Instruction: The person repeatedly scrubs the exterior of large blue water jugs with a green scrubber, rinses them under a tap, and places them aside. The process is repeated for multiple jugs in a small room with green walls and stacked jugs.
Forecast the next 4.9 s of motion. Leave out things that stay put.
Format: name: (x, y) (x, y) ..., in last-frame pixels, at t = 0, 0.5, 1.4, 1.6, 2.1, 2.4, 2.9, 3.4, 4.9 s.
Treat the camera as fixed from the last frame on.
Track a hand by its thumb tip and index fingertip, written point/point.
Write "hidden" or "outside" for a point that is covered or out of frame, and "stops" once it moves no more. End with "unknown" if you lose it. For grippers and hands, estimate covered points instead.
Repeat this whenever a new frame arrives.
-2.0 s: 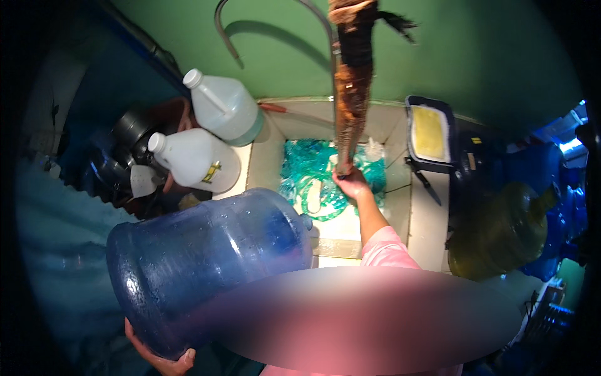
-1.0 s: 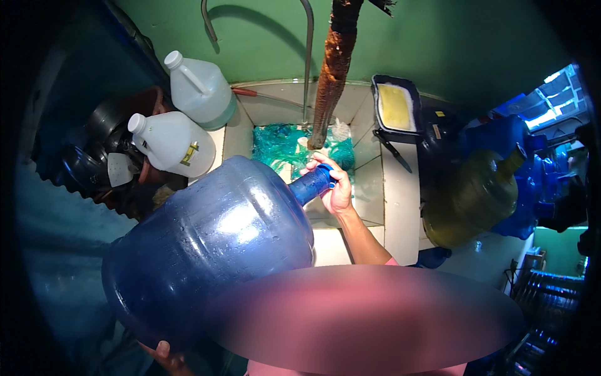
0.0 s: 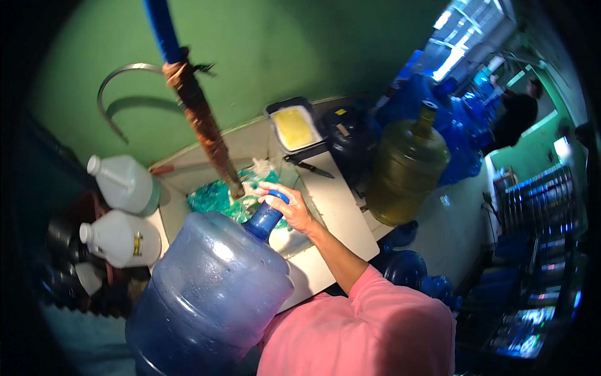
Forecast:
large blue water jug: (211, 291) (241, 261) (376, 208) (374, 239) (464, 217) (464, 138) (443, 50) (433, 64) (405, 93)
left hand: (178, 367)/(162, 345) (189, 335)/(175, 311) (389, 245)/(376, 157) (494, 186)/(496, 163) (365, 181)/(361, 135) (330, 238)/(327, 217) (360, 202)/(355, 172) (360, 180)/(356, 155) (356, 247)/(356, 221)
right hand: (268, 200)/(262, 186) (345, 178)/(334, 173) (436, 183)/(457, 140) (427, 207)/(443, 184) (545, 181)/(554, 160) unknown

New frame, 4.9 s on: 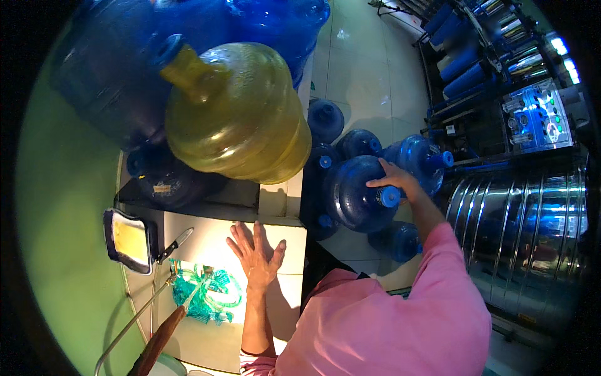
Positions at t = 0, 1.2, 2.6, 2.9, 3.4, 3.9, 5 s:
large blue water jug: (361, 194) outside (210, 313) (208, 315) (208, 314) (207, 317) (204, 324)
black-handled knife: (175, 245) (170, 252) (205, 320) (208, 287) (206, 305) (203, 323) hidden
small blue jug cap: (390, 196) outside hidden hidden hidden hidden (178, 360)
left hand: (282, 244)/(255, 223) outside (171, 321)/(178, 318) (172, 318)/(184, 320) (168, 320)/(182, 321) (170, 321)/(183, 323) (201, 314)/(194, 325)
right hand: (369, 182)/(381, 162) (178, 268)/(164, 242) (214, 324)/(197, 327) (217, 287)/(203, 289) (214, 310)/(201, 311) (209, 321)/(198, 320) (144, 247)/(126, 241)

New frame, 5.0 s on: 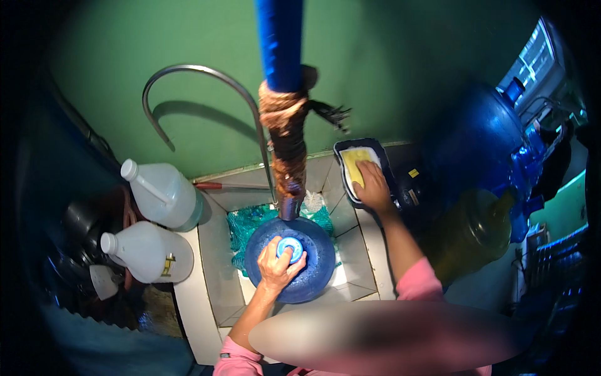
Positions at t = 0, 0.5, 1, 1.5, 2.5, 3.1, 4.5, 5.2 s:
large blue water jug: (290, 261) (285, 261) (284, 266) (263, 260) (255, 278) (275, 250) (300, 252) (292, 255)
yellow sponge: (359, 168) (295, 258) hidden hidden (375, 204) (361, 172) stops
blue hose with brown cloth sleeve: (288, 155) (288, 155) (288, 155) (288, 155) (288, 155) (288, 202) (293, 166) (292, 162)
small blue jug cap: (289, 249) (309, 257) (329, 265) (299, 275) (150, 303) hidden (332, 284) (332, 284)
left hand: (301, 256)/(288, 251) (321, 257)/(311, 236) (318, 282)/(317, 254) (293, 253)/(267, 237) (177, 296)/(163, 276) (294, 233)/(284, 217) (327, 238)/(314, 223) (300, 224)/(296, 212)
right hand: (355, 185)/(357, 166) (306, 270)/(295, 247) (313, 241)/(311, 237) (304, 234)/(301, 236) (376, 193)/(372, 183) (267, 253)/(265, 237) (306, 212)/(300, 202) (278, 235)/(279, 221)

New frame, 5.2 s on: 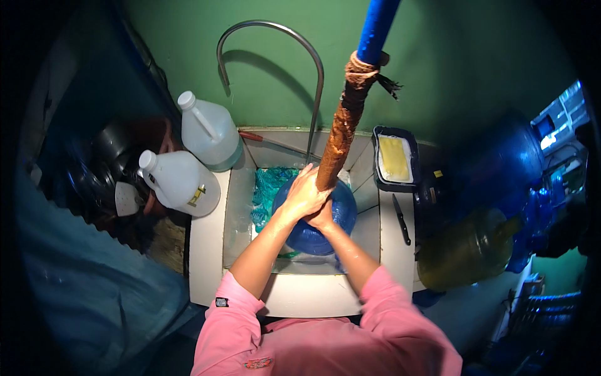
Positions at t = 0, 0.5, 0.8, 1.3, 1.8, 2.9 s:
large blue water jug: (314, 216) (302, 215) (312, 213) (306, 203) (312, 217) (315, 218)
blue hose with brown cloth sleeve: (343, 127) (335, 125) (341, 120) (350, 102) (346, 115) (346, 114)
left hand: (332, 186)/(330, 175) (322, 185)/(323, 170) (325, 183)/(322, 155) (350, 147)/(339, 136) (321, 180)/(318, 166) (326, 185)/(313, 156)
right hand: (306, 195)/(310, 183) (294, 191)/(299, 174) (299, 180)/(300, 168) (310, 159)/(319, 150) (303, 178)/(313, 170) (304, 182)/(313, 175)

